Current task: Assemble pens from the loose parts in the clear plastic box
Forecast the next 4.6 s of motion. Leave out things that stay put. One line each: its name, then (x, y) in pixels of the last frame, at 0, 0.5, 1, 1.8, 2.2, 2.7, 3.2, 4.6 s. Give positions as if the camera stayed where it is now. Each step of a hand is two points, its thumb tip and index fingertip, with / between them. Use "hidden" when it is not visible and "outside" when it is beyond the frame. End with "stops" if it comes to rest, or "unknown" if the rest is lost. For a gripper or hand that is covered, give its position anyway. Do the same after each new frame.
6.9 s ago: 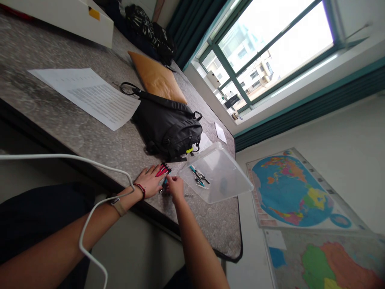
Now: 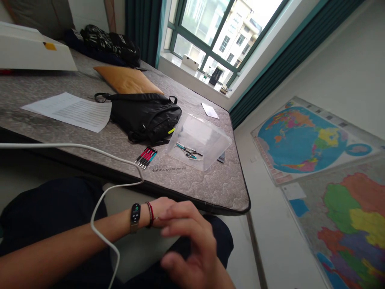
teal pen barrel with black grip: (191, 156) (191, 156) (191, 156) (191, 155) (189, 158) (169, 169) (168, 163) (169, 168)

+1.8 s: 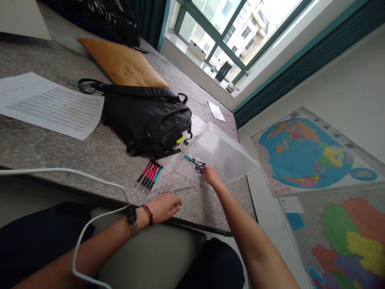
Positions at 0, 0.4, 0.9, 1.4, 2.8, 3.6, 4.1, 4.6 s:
teal pen barrel with black grip: (200, 169) (200, 176) (181, 198) (180, 191) (180, 195) (180, 199) (180, 199) (179, 189)
left hand: (180, 208)/(181, 207) (181, 204)/(185, 194) (183, 201)/(186, 198) (183, 191)/(184, 188) (182, 197)/(180, 195) (178, 201)/(178, 198) (179, 201)/(179, 198) (180, 190)/(180, 187)
right hand: (205, 174)/(202, 171) (203, 180)/(200, 176) (187, 201)/(187, 198) (196, 184)/(197, 186) (206, 169)/(205, 167) (204, 167)/(202, 167) (202, 170)/(200, 169) unknown

